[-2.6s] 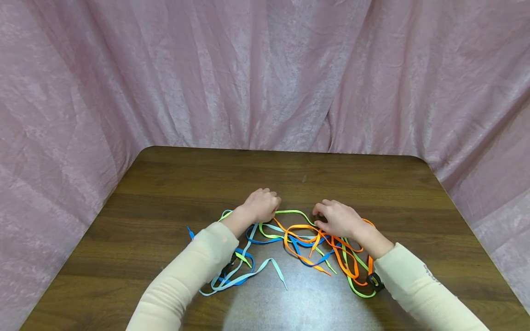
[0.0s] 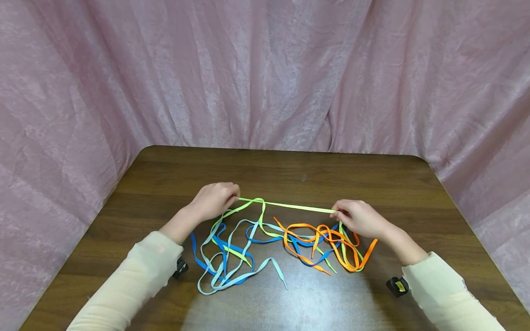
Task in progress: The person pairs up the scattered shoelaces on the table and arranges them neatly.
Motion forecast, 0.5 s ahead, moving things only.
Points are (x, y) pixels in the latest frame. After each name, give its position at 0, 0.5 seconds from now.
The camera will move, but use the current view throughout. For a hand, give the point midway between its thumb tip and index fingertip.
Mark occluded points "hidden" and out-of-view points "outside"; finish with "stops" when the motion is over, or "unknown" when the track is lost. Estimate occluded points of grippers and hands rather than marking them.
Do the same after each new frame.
left hand: (235, 199) (220, 198)

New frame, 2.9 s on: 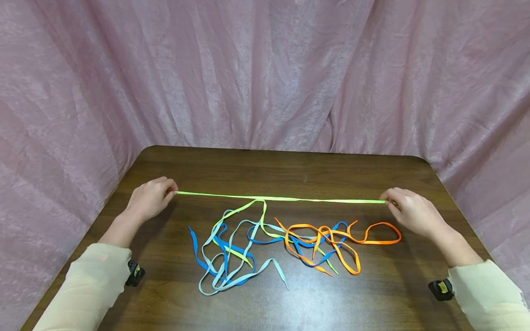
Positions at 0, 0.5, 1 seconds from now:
right hand: (381, 203) (387, 204) (391, 200)

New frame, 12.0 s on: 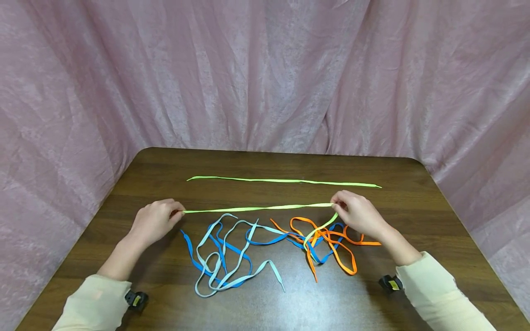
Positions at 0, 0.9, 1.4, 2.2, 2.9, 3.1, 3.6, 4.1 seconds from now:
neon green shoelace: (273, 208) (273, 208) (269, 206) (268, 205) (272, 208) (275, 209) (279, 203) (282, 195)
left hand: (182, 213) (163, 207) (155, 205) (152, 202) (154, 208) (157, 209) (166, 201) (172, 191)
right hand: (329, 205) (343, 210) (353, 208) (375, 209) (385, 211) (386, 210) (388, 203) (386, 197)

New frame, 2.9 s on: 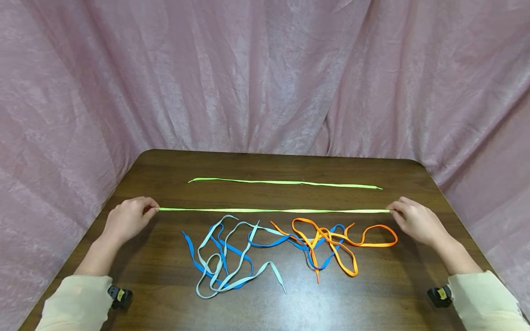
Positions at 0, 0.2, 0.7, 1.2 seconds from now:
neon green shoelace: (273, 210) (275, 211) (280, 204) (283, 196)
left hand: (156, 209) (158, 210) (168, 202) (174, 193)
right hand: (386, 212) (387, 211) (389, 205) (387, 198)

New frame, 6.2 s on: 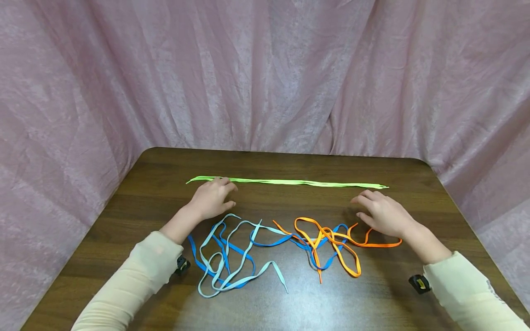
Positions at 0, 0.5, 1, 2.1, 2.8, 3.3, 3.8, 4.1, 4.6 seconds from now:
orange shoelace: (320, 237) (320, 237) (320, 237) (318, 237) (316, 236) (313, 235) (309, 231) (306, 229) (304, 225)
left hand: (234, 197) (257, 210) (277, 222) (283, 226) (281, 219) (278, 215) (281, 210) (280, 207) (276, 205)
right hand: (352, 208) (344, 218) (330, 227) (327, 227) (330, 236) (328, 235) (307, 227) (299, 230) (303, 231)

